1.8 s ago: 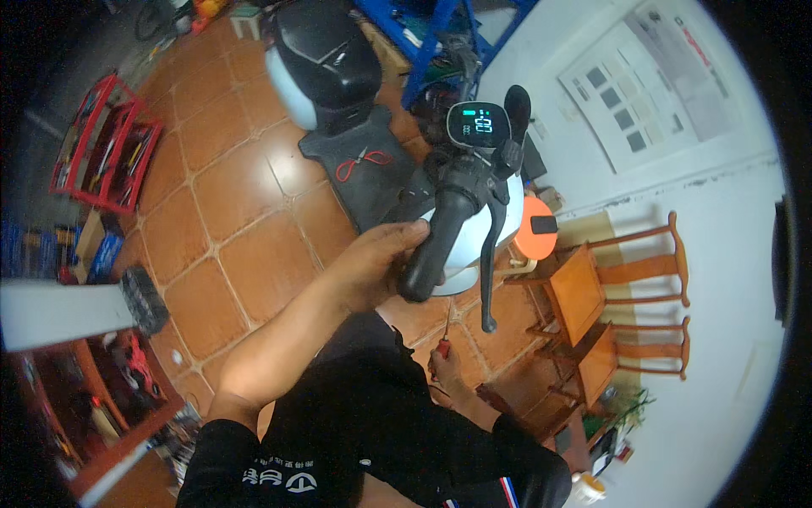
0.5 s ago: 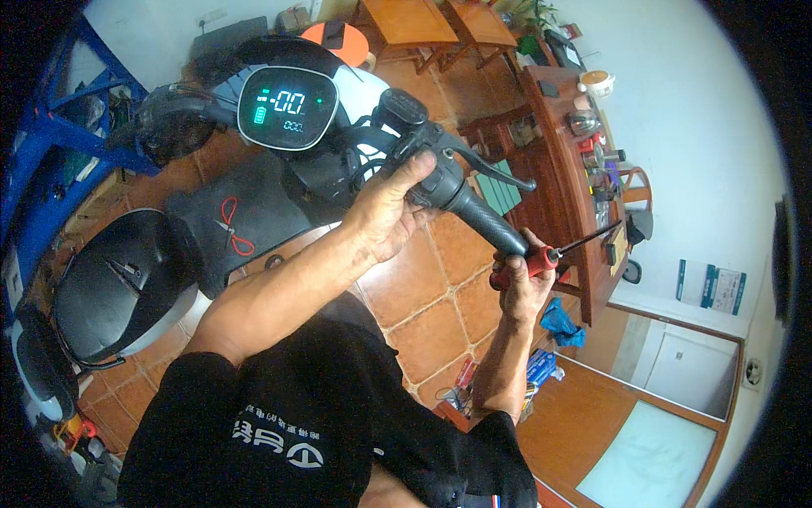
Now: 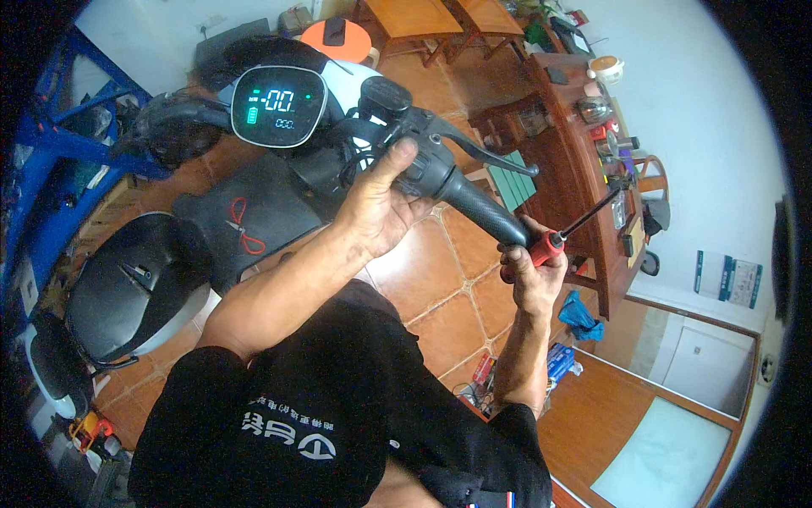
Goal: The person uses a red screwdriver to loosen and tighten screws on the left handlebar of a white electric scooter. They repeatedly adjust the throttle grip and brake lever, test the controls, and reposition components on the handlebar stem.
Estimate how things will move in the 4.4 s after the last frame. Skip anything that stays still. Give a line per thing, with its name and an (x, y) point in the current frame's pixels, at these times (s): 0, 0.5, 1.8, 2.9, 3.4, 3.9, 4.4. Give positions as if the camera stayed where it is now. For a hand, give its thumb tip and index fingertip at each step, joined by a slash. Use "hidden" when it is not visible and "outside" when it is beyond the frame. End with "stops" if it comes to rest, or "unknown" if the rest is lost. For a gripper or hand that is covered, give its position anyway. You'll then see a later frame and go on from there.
red-handled screwdriver: (556, 240) (545, 234) (511, 179) (443, 91) (438, 104) (429, 105) (428, 89)
black throttle grip with switch housing: (462, 194) (452, 192) (438, 190) (436, 227) (446, 231) (434, 242) (443, 233)
left hand: (403, 144)/(426, 145) (390, 141)/(416, 140) (387, 189)/(410, 156) (416, 170)/(359, 197) (410, 158)/(359, 190) (403, 177)/(348, 195) (409, 161)/(353, 177)
right hand: (512, 249)/(523, 220) (497, 249)/(511, 218) (519, 202)/(516, 179) (472, 67)/(450, 58) (468, 78)/(441, 73) (457, 73)/(434, 77) (455, 56)/(429, 59)

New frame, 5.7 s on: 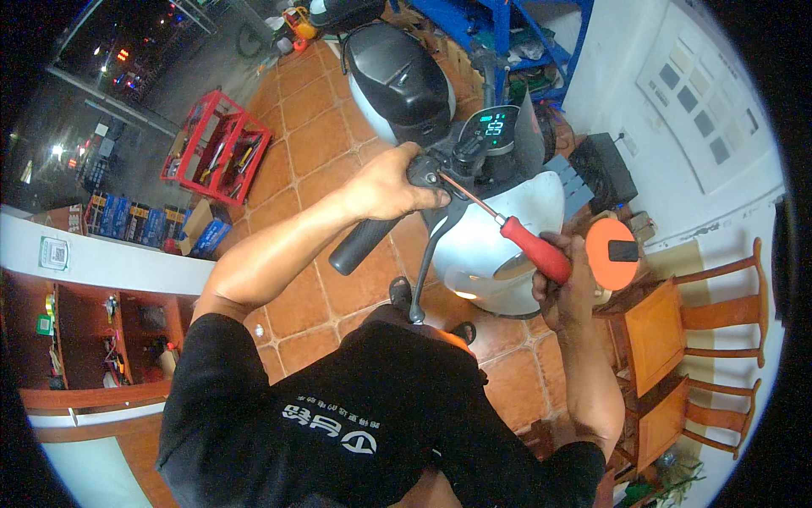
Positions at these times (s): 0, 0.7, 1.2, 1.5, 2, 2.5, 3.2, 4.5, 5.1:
left hand: (443, 201)/(426, 172) (432, 157)/(427, 168) (393, 129)/(417, 154) (400, 135)/(420, 147) (426, 207)/(441, 164) (424, 209)/(440, 168) (427, 208)/(444, 169) (430, 199)/(444, 169) (412, 132)/(418, 123)
right hand: (574, 240)/(543, 237) (577, 259)/(576, 241) (571, 260)/(567, 242) (579, 258)/(577, 237) (562, 259)/(561, 243) (565, 265)/(565, 245) (573, 265)/(567, 245) (568, 256)/(561, 238) (564, 265)/(563, 249)

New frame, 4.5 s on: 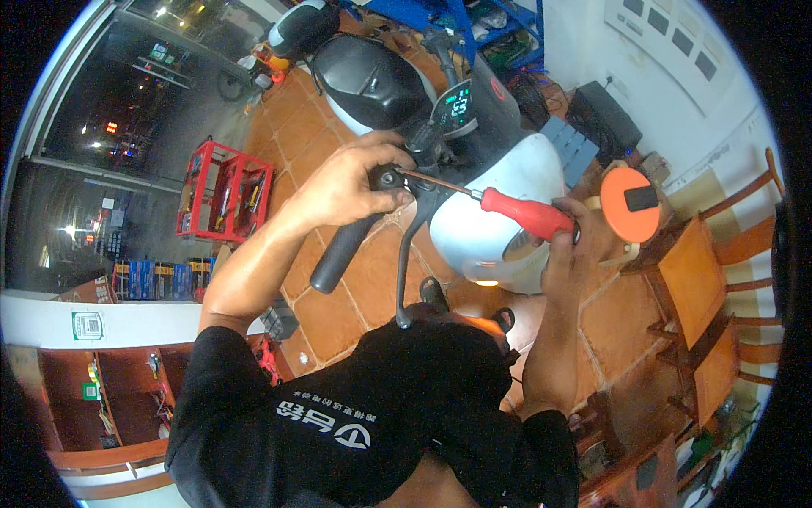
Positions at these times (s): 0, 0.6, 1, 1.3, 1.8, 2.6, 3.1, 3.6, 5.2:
red-handled screwdriver: (497, 201) (503, 207) (542, 215) (586, 248) (593, 279) (574, 275) (541, 241) (502, 202) (499, 197)
black throttle grip with switch housing: (355, 230) (358, 222) (358, 222) (358, 222) (358, 222) (358, 222) (358, 222) (345, 237) (310, 300)
left hand: (401, 200)/(408, 165) (367, 138)/(374, 127) (404, 136)/(409, 133) (456, 158)/(461, 153) (447, 58)/(448, 52) (453, 54)/(451, 53) (376, 69)/(387, 64) (394, 204)/(403, 165) (420, 187)/(423, 174)
right hand: (564, 222)/(555, 203) (564, 232)/(560, 214) (601, 226)/(591, 217) (625, 260)/(618, 250) (633, 284)/(631, 269) (616, 272)/(615, 260) (603, 259)/(604, 247) (567, 222)/(562, 208) (564, 231)/(579, 199)

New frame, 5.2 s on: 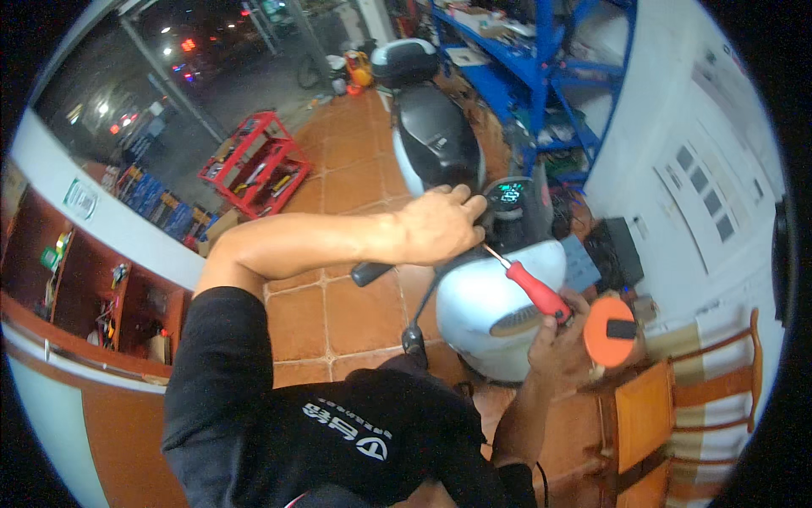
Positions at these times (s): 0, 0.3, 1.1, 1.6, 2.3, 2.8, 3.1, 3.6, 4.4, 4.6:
red-handled screwdriver: (519, 273) (521, 271) (516, 271) (527, 285) (520, 295) (528, 298) (530, 301) (530, 301) (541, 304) (532, 299)
left hand: (466, 241)/(471, 232) (490, 259)/(499, 251) (499, 270)/(511, 254) (507, 289)/(523, 275) (509, 291)/(518, 278) (508, 289)/(521, 277) (516, 284)/(519, 277) (510, 296)/(514, 285) (520, 293)/(523, 283) (516, 288)/(518, 279)
right hand: (557, 314)/(576, 297) (562, 314)/(567, 293) (553, 305)/(569, 290) (553, 307)/(565, 291) (538, 319)/(554, 304) (556, 314)/(555, 304) (554, 321)/(559, 307) (553, 325)/(562, 306) (560, 320)/(566, 304) (559, 320)/(561, 306)

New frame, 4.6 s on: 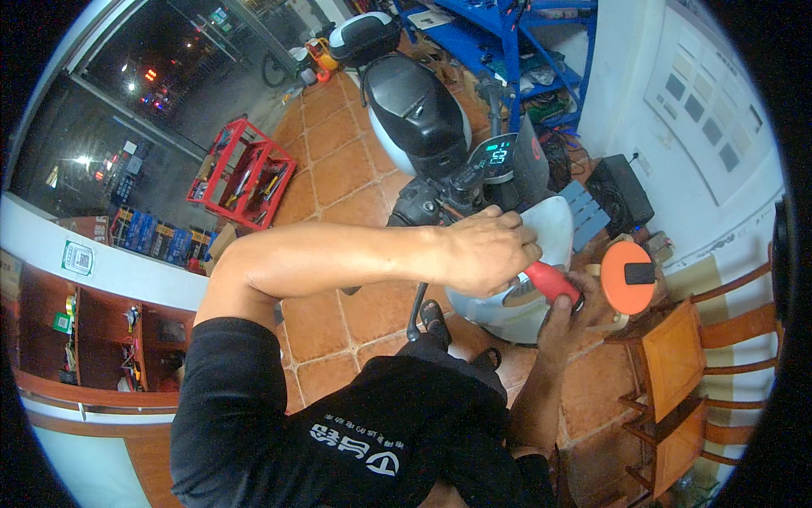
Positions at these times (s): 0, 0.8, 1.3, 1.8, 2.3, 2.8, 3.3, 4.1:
red-handled screwdriver: (537, 272) (520, 252) (517, 247) (535, 254) (500, 264) (488, 263) stops
black throttle grip with switch housing: (402, 221) (388, 242) (393, 239) (391, 243) (409, 258) (409, 258) (409, 258) (413, 249)
left hand: (517, 262)/(517, 252) (437, 206)/(437, 194) (433, 196)/(436, 188) (426, 191)/(423, 184) (471, 193)/(465, 182) (295, 179)/(294, 184) (428, 247)/(436, 239) (396, 222)/(420, 218)
right hand: (570, 293)/(570, 274) (562, 287)/(577, 267) (577, 276)/(572, 260) (589, 285)/(586, 272) (548, 287)/(547, 279) (533, 299)/(533, 285) (531, 302)/(522, 291) (532, 303)/(523, 290)

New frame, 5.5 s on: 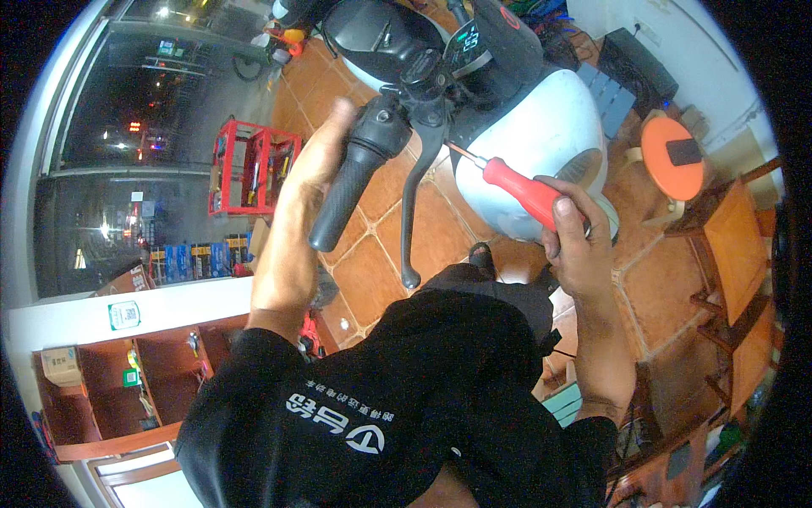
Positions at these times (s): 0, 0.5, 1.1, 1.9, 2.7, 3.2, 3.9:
red-handled screwdriver: (501, 174) (502, 176) (502, 182) (501, 191) (500, 177) (505, 171) (493, 180)
left hand: (339, 99)/(381, 117) (372, 113)/(391, 129) (371, 118)/(391, 132) (373, 118)/(391, 128) (438, 143)/(461, 145) (437, 141)/(461, 141) (439, 147)/(452, 150)
right hand: (550, 205)/(538, 190) (563, 203)/(552, 191) (555, 207)/(541, 200) (546, 209)/(530, 204) (540, 213)/(546, 191) (562, 201)/(558, 188) (551, 216)/(556, 196)

